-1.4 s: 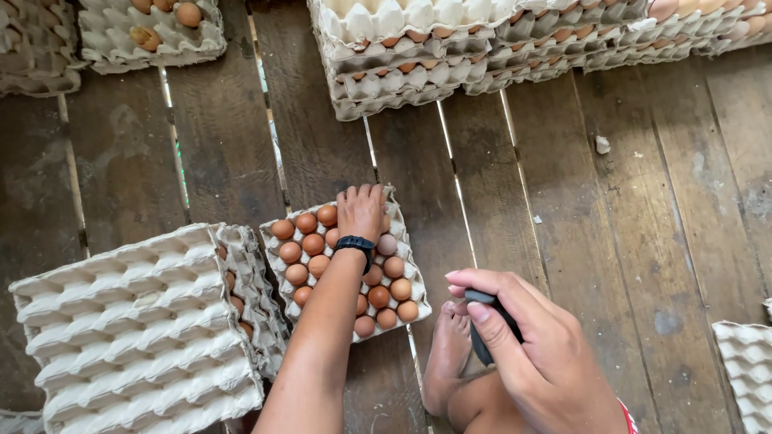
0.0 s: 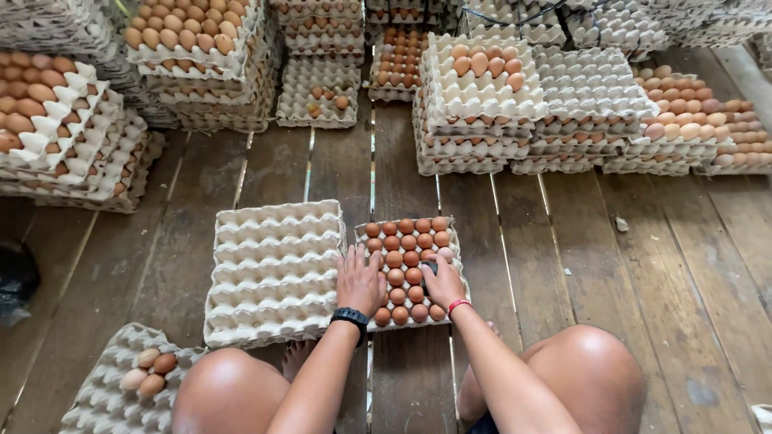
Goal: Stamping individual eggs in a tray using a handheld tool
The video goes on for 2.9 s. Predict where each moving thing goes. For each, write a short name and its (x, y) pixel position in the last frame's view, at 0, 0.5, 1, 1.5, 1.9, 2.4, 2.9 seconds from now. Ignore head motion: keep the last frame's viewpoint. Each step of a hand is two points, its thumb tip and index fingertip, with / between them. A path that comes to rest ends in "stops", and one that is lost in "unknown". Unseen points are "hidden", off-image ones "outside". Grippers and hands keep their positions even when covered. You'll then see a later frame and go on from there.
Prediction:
left hand: (381, 277)/(378, 253) (379, 278)/(371, 278) stops

